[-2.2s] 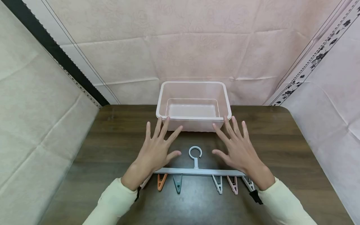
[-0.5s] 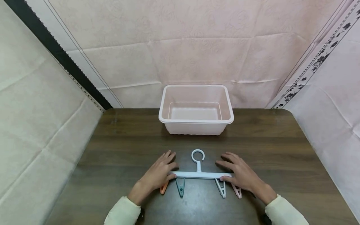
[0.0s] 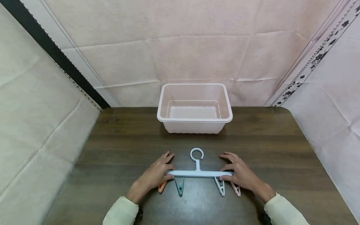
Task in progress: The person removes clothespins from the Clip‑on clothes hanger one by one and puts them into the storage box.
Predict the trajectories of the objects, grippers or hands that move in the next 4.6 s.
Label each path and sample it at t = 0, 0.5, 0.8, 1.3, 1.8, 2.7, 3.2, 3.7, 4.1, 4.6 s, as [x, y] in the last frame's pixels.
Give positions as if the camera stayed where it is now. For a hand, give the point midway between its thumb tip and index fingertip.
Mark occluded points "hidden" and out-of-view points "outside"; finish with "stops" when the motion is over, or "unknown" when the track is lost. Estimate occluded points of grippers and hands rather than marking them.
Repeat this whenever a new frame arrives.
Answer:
light blue clip hanger: [198, 173] [198, 173] [199, 169] [201, 163] [200, 156] [198, 150] [199, 152] [195, 151] [192, 147] [191, 146]
gray clothespin: hidden hidden hidden hidden hidden hidden hidden hidden [242, 150] [244, 143]
pink clothespin: [236, 189] [237, 190] [234, 183] [233, 176] hidden hidden hidden [227, 155] [228, 151] [228, 148]
pale blue clothespin: [220, 186] [221, 186] [219, 180] [218, 173] [219, 165] [216, 156] [217, 158] [214, 156] [212, 153] [212, 150]
left hand: [174, 174] [174, 174] [174, 171] [174, 164] [172, 160] [174, 153] [175, 155] [171, 155] [168, 153] [167, 152]
right hand: [218, 176] [219, 175] [221, 171] [222, 164] [225, 156] [221, 150] [223, 151] [230, 146] [244, 137] [244, 144]

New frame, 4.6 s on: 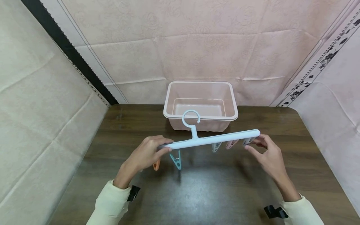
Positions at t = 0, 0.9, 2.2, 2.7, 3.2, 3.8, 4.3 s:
gray clothespin: [248, 141] [256, 141] [260, 142] [252, 139] [253, 137] [243, 125] [233, 110]
pale blue clothespin: [216, 147] [216, 145] [215, 147] [216, 147] [213, 148] [211, 150] [209, 151]
right hand: [248, 142] [254, 142] [260, 143] [257, 140] [254, 138] [244, 126] [234, 111]

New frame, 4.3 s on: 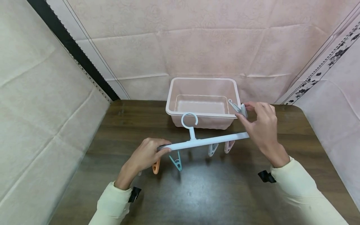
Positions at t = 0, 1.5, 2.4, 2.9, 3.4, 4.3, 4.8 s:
gray clothespin: [238, 109] [211, 113] stops
pink clothespin: [228, 146] [226, 147] [229, 144] [227, 142] [227, 141] [230, 138] [232, 138]
pale blue clothespin: [212, 149] [210, 150] [212, 147] [211, 146] [210, 145] [213, 142] [216, 142]
right hand: [239, 110] [231, 102] [247, 109] [246, 121] [248, 130] [243, 137] [236, 138]

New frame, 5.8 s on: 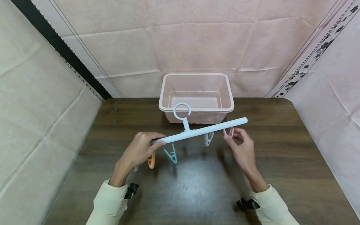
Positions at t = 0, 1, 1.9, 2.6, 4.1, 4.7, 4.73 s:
pink clothespin: [228, 134] [231, 135] [233, 137] stops
right hand: [226, 133] [229, 134] [232, 137] [235, 137] [237, 132] [238, 136] [237, 136]

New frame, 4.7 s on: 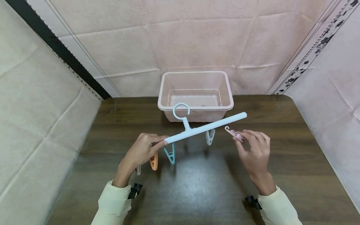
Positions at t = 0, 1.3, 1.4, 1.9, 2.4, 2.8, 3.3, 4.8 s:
pink clothespin: [235, 134] [232, 109] [231, 107] [226, 97] [222, 94] [220, 95] hidden [198, 104]
right hand: [237, 134] [232, 109] [231, 106] [226, 95] [220, 92] [219, 94] [220, 95] [232, 109]

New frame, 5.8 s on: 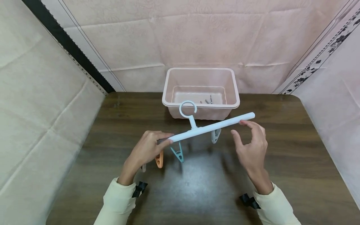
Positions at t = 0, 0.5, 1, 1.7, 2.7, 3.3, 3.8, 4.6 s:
pale blue clothespin: [215, 136] [216, 136] [217, 135] [218, 135] [222, 136] stops
right hand: [235, 126] [227, 132] [218, 133] [214, 135] [220, 137] [220, 137] [223, 138] [224, 137]

